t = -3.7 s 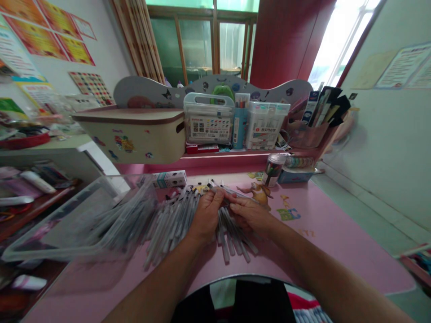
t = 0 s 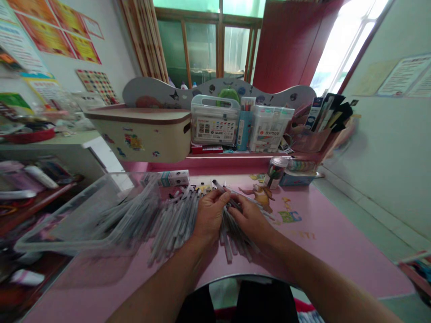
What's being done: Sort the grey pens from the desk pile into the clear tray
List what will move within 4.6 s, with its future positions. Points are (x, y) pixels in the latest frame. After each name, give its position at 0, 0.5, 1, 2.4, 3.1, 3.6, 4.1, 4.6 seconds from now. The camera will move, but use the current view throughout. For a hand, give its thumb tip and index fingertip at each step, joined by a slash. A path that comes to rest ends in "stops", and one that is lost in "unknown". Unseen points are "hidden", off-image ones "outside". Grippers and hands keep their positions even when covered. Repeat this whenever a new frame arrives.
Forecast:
grey pen: (234, 196) (234, 194) (235, 194) (228, 202) (224, 193) stops
left hand: (231, 193)/(232, 193) (229, 193)/(230, 192) (228, 191)/(229, 192) (232, 203)/(234, 194) (224, 188)/(227, 191) stops
right hand: (228, 209)/(223, 197) (232, 205)/(230, 210) (230, 206)/(225, 208) (244, 187)/(248, 203) (239, 193)/(244, 200) (240, 198)/(242, 198) (242, 193)/(241, 198) (241, 194)/(241, 203)

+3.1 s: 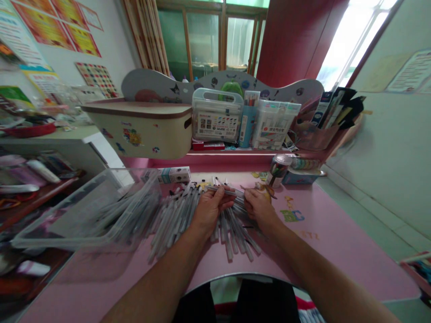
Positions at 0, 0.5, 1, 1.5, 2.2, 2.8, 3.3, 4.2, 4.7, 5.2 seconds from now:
grey pen: (226, 191) (224, 189) (223, 188) (223, 189) (195, 184) (221, 205) (229, 213) (173, 170) (118, 172) (129, 183)
left hand: (226, 186)/(229, 189) (223, 184)/(226, 188) (222, 184)/(226, 188) (223, 184)/(226, 188) (191, 175)/(197, 177) (224, 194)/(226, 196) (234, 209)/(239, 197) (190, 178)/(193, 171) (125, 189)/(125, 183) (145, 180)/(147, 177)
right hand: (241, 191)/(246, 199) (242, 196)/(244, 196) (244, 191)/(243, 197) (243, 192)/(243, 201) (243, 193)/(250, 198) (249, 206)/(244, 197) (238, 209)/(227, 189) (252, 193)/(251, 196) (253, 197)/(250, 199) (253, 187)/(253, 187)

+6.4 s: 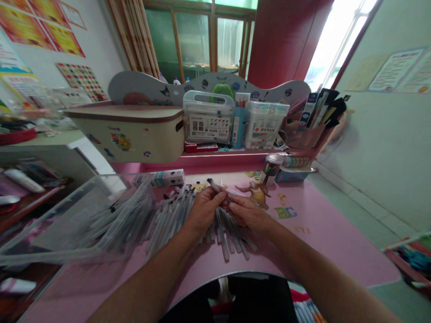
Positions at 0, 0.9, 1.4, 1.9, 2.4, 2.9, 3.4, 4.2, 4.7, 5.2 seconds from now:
grey pen: (230, 195) (234, 195) (220, 211) (219, 194) (219, 192) (219, 191) (216, 190) (183, 186) (220, 206) (223, 223)
left hand: (228, 193)/(227, 193) (227, 191)/(225, 193) (231, 201)/(231, 196) (229, 196)/(231, 190) (221, 187)/(224, 190) (220, 186)/(224, 190) (217, 184)/(220, 188) (186, 178)/(189, 179) (218, 190)/(220, 196) (232, 204)/(233, 200)
right hand: (226, 205)/(219, 207) (225, 204)/(219, 205) (240, 186)/(240, 202) (241, 185)/(244, 199) (239, 190)/(241, 202) (236, 192)/(240, 202) (234, 197)/(238, 197) (237, 190)/(242, 196) (242, 189)/(238, 195) (254, 177)/(249, 187)

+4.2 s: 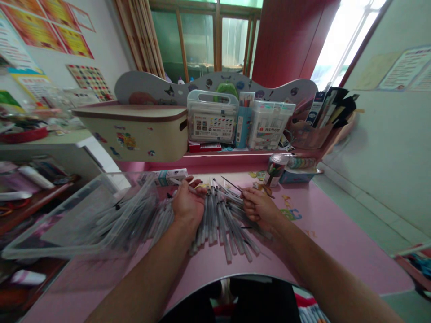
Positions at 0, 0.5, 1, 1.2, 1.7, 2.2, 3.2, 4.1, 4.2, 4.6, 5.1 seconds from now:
grey pen: (187, 186) (223, 207) (225, 224) (229, 219) (230, 222) (180, 186) hidden hidden hidden hidden hidden
grey pen: hidden hidden hidden hidden hidden hidden hidden (235, 199) (229, 199) (213, 220) (217, 188)
left hand: (189, 177)/(193, 178) (221, 191)/(224, 196) (235, 205)/(237, 200) (238, 206)/(241, 202) (238, 207)/(242, 203) (189, 174)/(191, 165) (141, 189)/(143, 183) (237, 203)/(234, 202) unknown
right hand: (240, 191)/(245, 197) (246, 189)/(242, 195) (258, 178)/(253, 188) (258, 180)/(245, 192) (263, 185)/(246, 192) (252, 190)/(252, 193) (251, 200)/(247, 199) (240, 202)/(243, 199) (237, 208)/(240, 204) (242, 196)/(236, 188) (237, 200)/(233, 204)

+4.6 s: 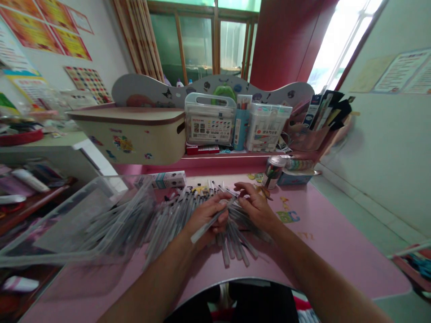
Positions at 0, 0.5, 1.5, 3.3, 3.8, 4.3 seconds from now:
grey pen: (210, 223) (214, 191) (219, 198) (215, 194) (224, 184) (218, 197)
left hand: (228, 202)/(229, 196) (220, 196)/(224, 191) (223, 195)/(223, 195) (222, 197)/(225, 189) (225, 218)/(232, 187) (223, 196)/(225, 197)
right hand: (239, 199)/(234, 190) (235, 203)/(231, 207) (235, 199)/(230, 205) unknown

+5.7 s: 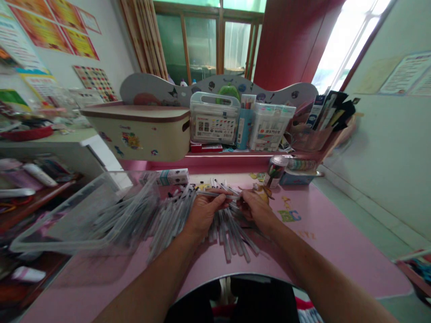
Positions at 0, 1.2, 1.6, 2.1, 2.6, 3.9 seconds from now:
grey pen: (219, 195) (219, 195) (214, 191) (181, 186) (215, 205) (212, 202)
left hand: (227, 195)/(229, 194) (228, 195)/(230, 194) (217, 186)/(218, 189) (186, 178)/(189, 179) (214, 188)/(216, 196) (214, 189)/(218, 187)
right hand: (240, 192)/(239, 203) (240, 192)/(239, 205) (244, 204)/(241, 200) (241, 193)/(245, 199) (241, 204)/(239, 196) (251, 186)/(245, 184)

